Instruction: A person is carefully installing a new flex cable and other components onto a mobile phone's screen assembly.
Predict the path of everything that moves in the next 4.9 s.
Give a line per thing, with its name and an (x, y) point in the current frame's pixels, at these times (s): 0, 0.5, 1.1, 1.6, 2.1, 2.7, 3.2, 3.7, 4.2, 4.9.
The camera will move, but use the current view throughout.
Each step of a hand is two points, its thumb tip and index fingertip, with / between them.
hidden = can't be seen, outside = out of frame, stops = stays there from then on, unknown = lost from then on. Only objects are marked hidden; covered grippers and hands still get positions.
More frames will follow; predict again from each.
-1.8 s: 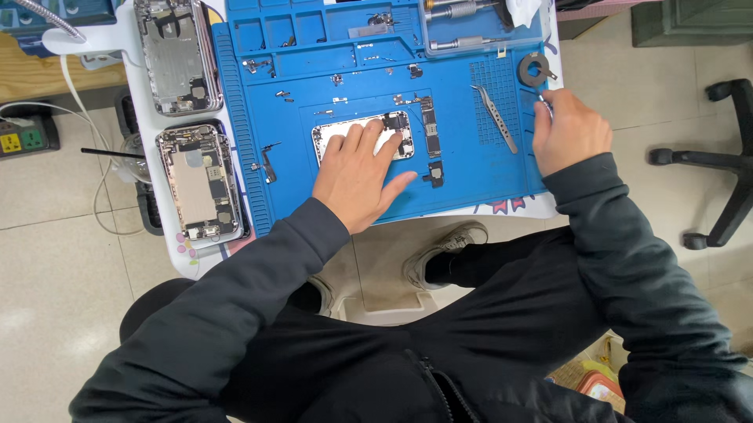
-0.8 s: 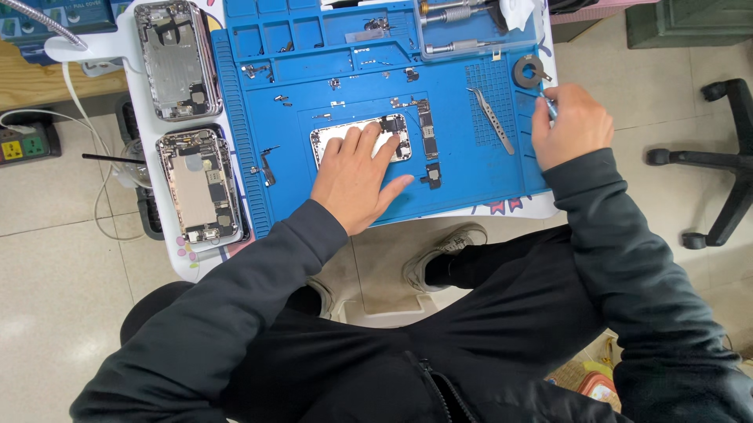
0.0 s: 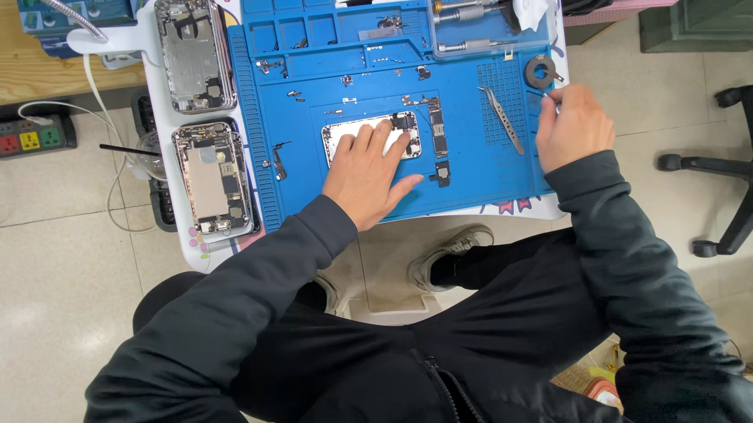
right hand: (548, 100)/(555, 101) (552, 101)/(565, 94) (549, 107)/(566, 92) (558, 100)/(567, 105) (549, 111)/(568, 106) (559, 113)/(574, 101) (550, 107)/(560, 115) (554, 115)/(569, 106) (569, 102)/(571, 109) (562, 107)/(577, 98)

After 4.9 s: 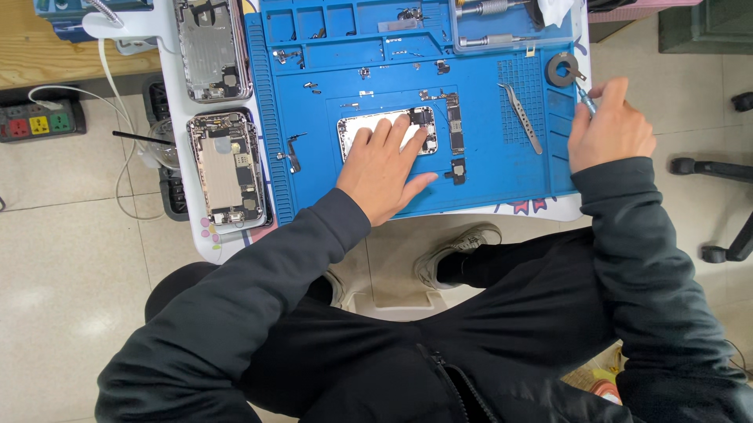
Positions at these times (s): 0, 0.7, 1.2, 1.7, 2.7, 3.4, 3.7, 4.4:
blue precision screwdriver: (587, 102) (583, 108) (573, 107) (576, 110) stops
right hand: (584, 106)/(601, 98) (576, 109)/(599, 93) (562, 112)/(581, 107) (569, 107)/(586, 109) (571, 111)/(586, 108) (572, 111)/(588, 104) stops

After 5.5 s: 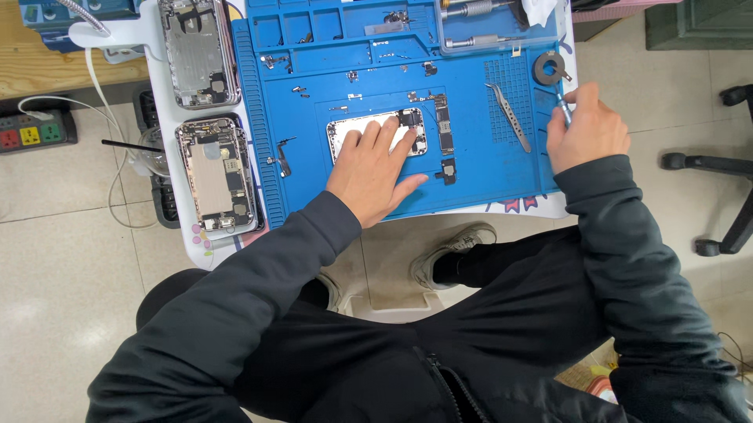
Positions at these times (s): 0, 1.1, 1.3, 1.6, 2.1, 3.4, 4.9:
blue precision screwdriver: (565, 110) (560, 107) (574, 87) (587, 84) (579, 79) (586, 75) (569, 113)
right hand: (560, 111)/(573, 104) (557, 108)/(563, 109) (579, 92)/(577, 93) (565, 85)/(575, 74) (571, 77)/(578, 72) (572, 69)/(577, 85) (557, 104)/(567, 100)

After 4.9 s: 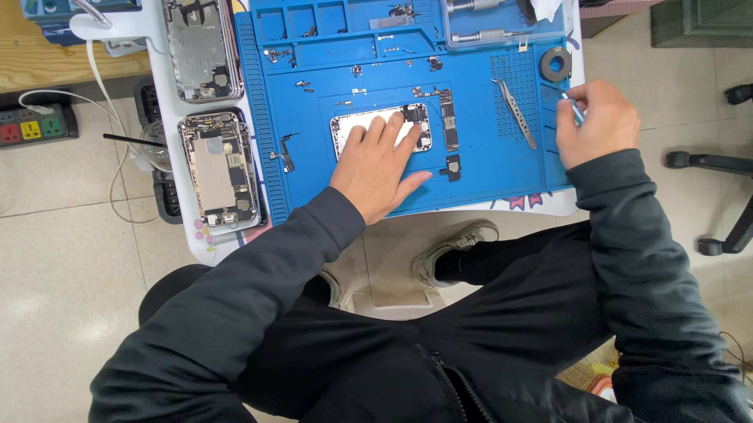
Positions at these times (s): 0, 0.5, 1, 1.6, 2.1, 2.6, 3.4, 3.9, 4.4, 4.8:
blue precision screwdriver: (575, 109) (579, 104) (580, 107) (592, 103) (582, 100) (578, 101) (582, 98) (595, 98) (456, 155) (403, 141)
white cleaning cloth: (545, 8) (545, 8) (545, 8) (545, 8) (545, 8) (545, 8) (545, 8) (545, 8) (545, 8) outside
left hand: (430, 174)/(416, 125) (431, 175)/(416, 124) (430, 175)/(415, 124) (430, 174)/(415, 125) (430, 175)/(415, 124) (430, 175)/(415, 124) (430, 175)/(415, 124) (427, 177)/(414, 124) (456, 175)/(455, 138) (413, 148)/(419, 137)
right hand: (563, 100)/(573, 97) (569, 93)/(575, 92) (562, 96)/(576, 90) (575, 91)/(582, 82) (572, 93)/(596, 73) (567, 93)/(573, 98) (575, 98)/(582, 89) (583, 92)/(591, 84) (455, 146)/(450, 140) (538, 2)/(532, 5)

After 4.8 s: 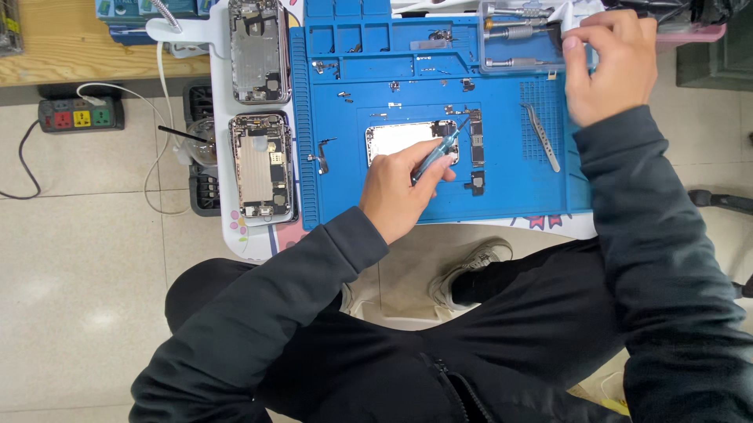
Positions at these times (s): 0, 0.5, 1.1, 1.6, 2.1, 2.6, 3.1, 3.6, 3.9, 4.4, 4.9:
blue precision screwdriver: (438, 153) (438, 150) (447, 156) (452, 167) (465, 162) (457, 161) (472, 161) (462, 143) (452, 147) (419, 143) (421, 145)
white cleaning cloth: (573, 20) (603, 19) (482, 133) (486, 165) (495, 166) (496, 163) (499, 162) (526, 141) (501, 148) (469, 167) (447, 164)
left hand: (448, 160)/(453, 151) (446, 158)/(448, 136) (449, 148)/(458, 151) (456, 160)/(463, 171) (465, 163)/(465, 158) (461, 161)/(458, 161) (465, 158)/(466, 178) (452, 147)/(465, 172) (454, 155)/(463, 171) (457, 149)/(457, 150) (451, 150)/(448, 160)
right hand: (573, 37)/(567, 40) (617, 17)/outside (493, 129)/(490, 110) (491, 143)/(490, 163) (495, 143)/(502, 172) (494, 139)/(501, 167) (499, 138)/(499, 165) (540, 117)/(527, 140) (517, 132)/(496, 150) (478, 153)/(460, 173) (445, 186)/(444, 164)

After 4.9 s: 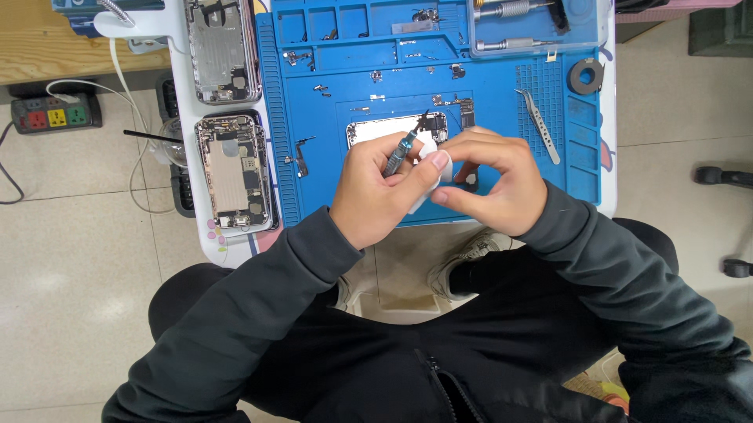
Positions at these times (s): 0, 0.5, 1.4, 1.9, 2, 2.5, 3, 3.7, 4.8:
blue precision screwdriver: (402, 148) (400, 142) (418, 156) (394, 144) (390, 137) (400, 142) (405, 145) (394, 138) (390, 135)
white cleaning cloth: (431, 170) (442, 173) (460, 176) (449, 150) (444, 162) (463, 145) (461, 139) (468, 152) (467, 142)
left hand: (435, 154)/(433, 164) (423, 136)/(430, 157) (445, 149)/(455, 164) (439, 149)/(431, 159) (433, 140)/(425, 151) (434, 124)/(437, 154) (419, 138)/(444, 148) (435, 140)/(435, 137) (420, 137)/(437, 128)
right hand: (431, 192)/(429, 168) (465, 160)/(432, 183) (483, 144)/(453, 185) (487, 134)/(447, 155) (443, 190)/(438, 161) (491, 128)/(459, 149) (486, 132)/(450, 144) (501, 119)/(465, 132) (505, 124)/(498, 153)

